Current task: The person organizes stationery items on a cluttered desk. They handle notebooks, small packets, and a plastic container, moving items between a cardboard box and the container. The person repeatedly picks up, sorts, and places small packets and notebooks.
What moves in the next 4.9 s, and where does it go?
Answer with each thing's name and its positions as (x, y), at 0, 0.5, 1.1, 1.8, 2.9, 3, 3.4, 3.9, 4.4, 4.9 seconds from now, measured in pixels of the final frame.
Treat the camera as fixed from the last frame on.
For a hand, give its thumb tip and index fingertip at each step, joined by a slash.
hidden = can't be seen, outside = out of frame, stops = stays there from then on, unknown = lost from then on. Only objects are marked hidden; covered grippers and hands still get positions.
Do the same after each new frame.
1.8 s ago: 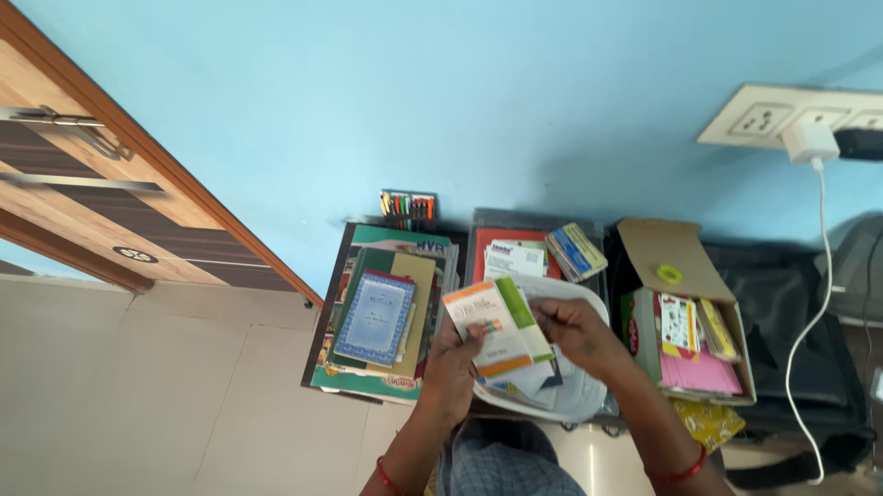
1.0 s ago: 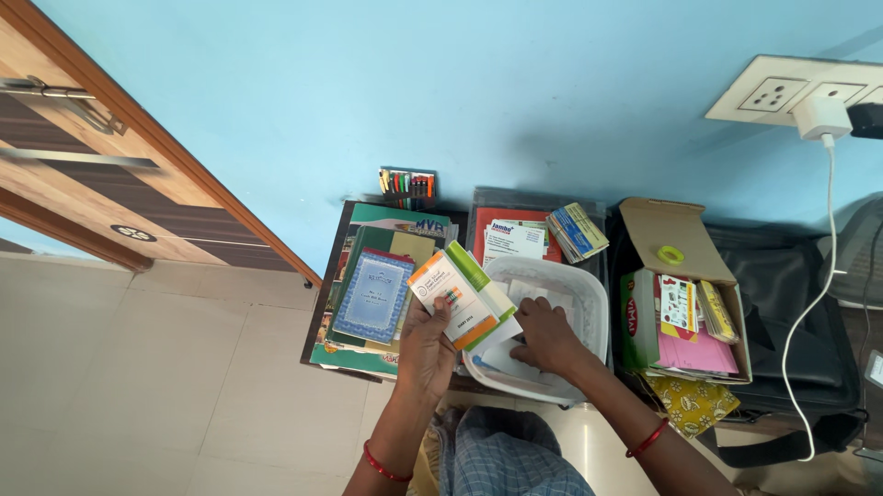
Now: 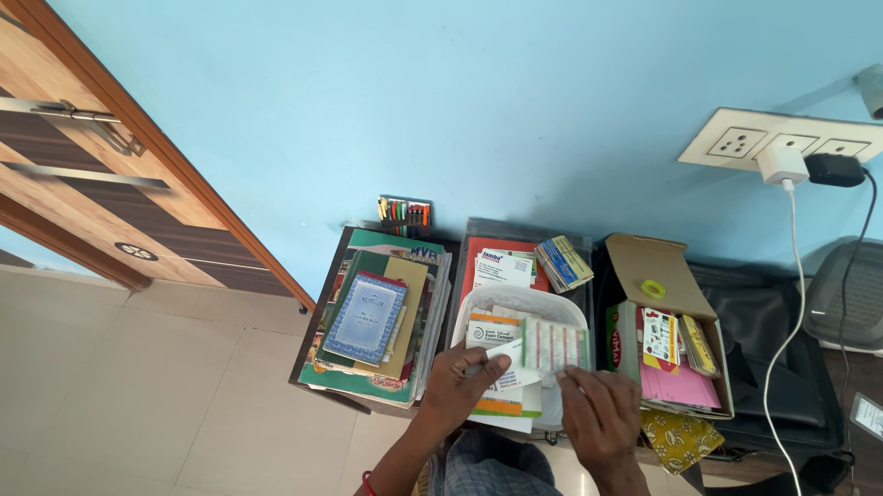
stack of white, orange and green cards: (499, 366) (494, 375) (503, 379) (427, 382) (447, 345) (458, 340) (450, 311) (467, 335) (464, 305) (468, 339)
green and white calendar card: (556, 346) (606, 348) (532, 352) (464, 356) hidden hidden hidden hidden hidden hidden
white Jambo business card: (513, 364) (517, 356) (525, 361) (504, 264) (492, 277) stops
white handwritten paper slip: hidden hidden hidden (500, 349) (522, 325) (530, 312) hidden hidden hidden hidden
pale pink receipt: hidden hidden hidden hidden (519, 351) (519, 351) (519, 345) (519, 337) (507, 276) (564, 347)
left hand: (505, 362)/(507, 369) (490, 362)/(499, 367) (506, 374)/(508, 374) (430, 373)/(384, 338) (433, 337)/(445, 323) (446, 335)/(456, 318) (437, 308)/(441, 289) (467, 339)/(470, 313) (465, 310)/(466, 294) (467, 339)/(469, 319)
right hand: (561, 387)/(563, 375) (621, 374)/(624, 363) (555, 385)/(551, 367) (499, 262)/(498, 243) (544, 346)/(541, 324) (540, 350)/(539, 327) (517, 364)/(514, 330) (521, 330)/(516, 321) (513, 300)/(502, 262) (587, 335)/(603, 305)

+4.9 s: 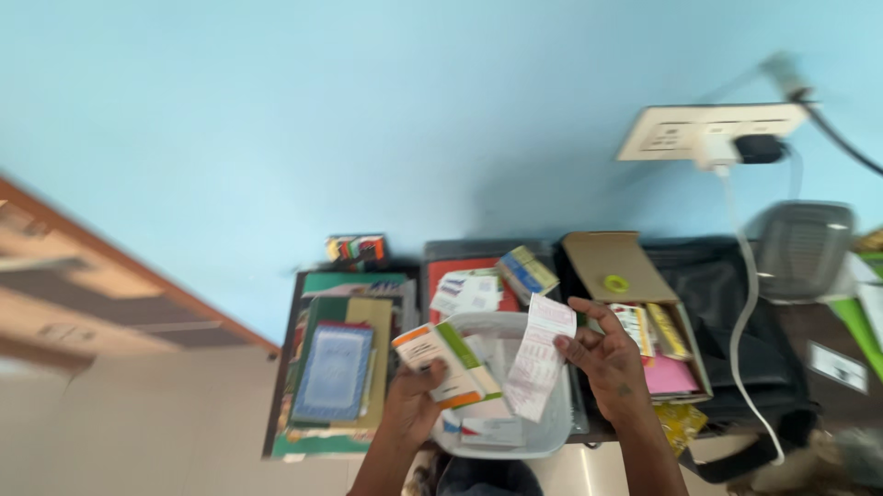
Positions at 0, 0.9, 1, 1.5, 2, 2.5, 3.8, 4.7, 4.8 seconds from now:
stack of white, orange and green cards: (444, 365) (392, 362) (395, 366) (427, 362) (398, 367) (394, 366) (392, 363) (439, 345) (456, 340)
pale pink receipt: (539, 357) outside outside hidden hidden hidden hidden hidden hidden
left hand: (443, 367)/(441, 344) (379, 352)/(398, 327) (380, 358)/(395, 335) (410, 370)/(409, 343) (373, 369)/(386, 343) (371, 369)/(381, 342) (368, 369)/(375, 345) (444, 352)/(444, 336) (459, 349)/(461, 329)
right hand: (560, 339)/(569, 302) outside outside (811, 358)/(817, 341) (488, 418)/(474, 357) (480, 424)/(465, 366) (488, 425)/(467, 355) (472, 361)/(466, 320) (475, 358)/(475, 319)

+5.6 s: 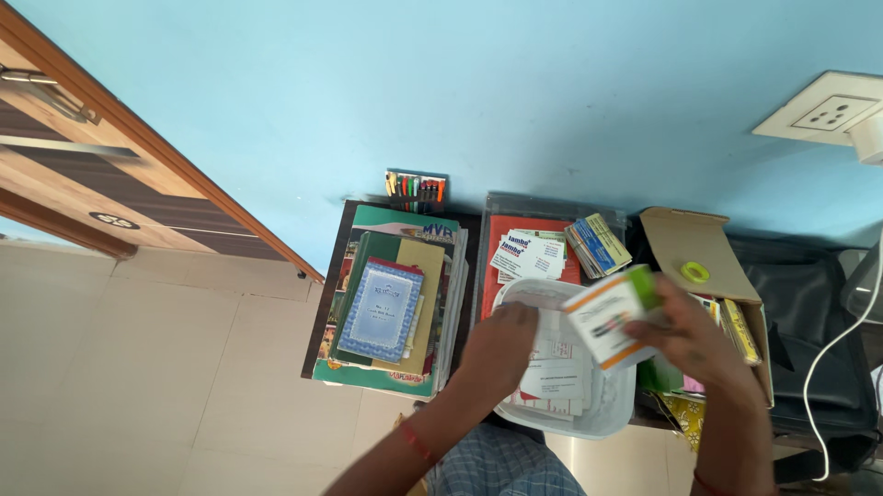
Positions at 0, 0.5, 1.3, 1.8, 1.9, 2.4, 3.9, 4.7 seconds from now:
stack of white, orange and green cards: (617, 318) (622, 363) (630, 347) (548, 333) (532, 340) (520, 351) (566, 334) (529, 334)
blue Happy Birthday card: hidden hidden (549, 304) (468, 279) (484, 283) (516, 294) hidden hidden
translucent white plastic container: (560, 357) (560, 357) (560, 357) (560, 357) (560, 357) (560, 357) (590, 357) (550, 364)
left hand: (516, 346)/(525, 321) (531, 329)/(535, 327) (536, 287)/(538, 277) (431, 319)/(435, 316) (442, 326)/(446, 321) (472, 332)/(473, 330) (583, 374)/(602, 333) (493, 330)/(481, 282)
right hand: (624, 329)/(627, 298) (633, 368)/(635, 342) (637, 356)/(643, 331) (567, 335)/(561, 303) (546, 339)/(533, 306) (540, 333)/(528, 314) outside (570, 381)/(565, 367)

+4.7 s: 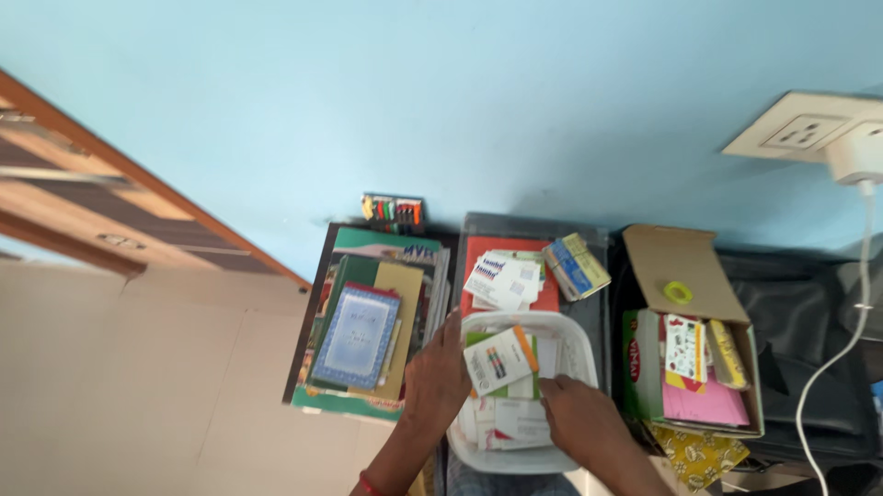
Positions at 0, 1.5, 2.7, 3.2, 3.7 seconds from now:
bundle of yellow and blue cards: (575, 266) (570, 263) (503, 422) (496, 417) (544, 417)
translucent white plastic container: (524, 391) (524, 385) (519, 385) (523, 383) (558, 374)
left hand: (464, 356)/(451, 307) (515, 403)/(547, 357) (457, 357)/(447, 322) (470, 353)/(463, 313) (488, 340)/(457, 301)
right hand: (548, 407)/(544, 391) (563, 270)/(592, 224) (517, 443)/(495, 396) (523, 430)/(508, 400) (789, 446)/(798, 431)

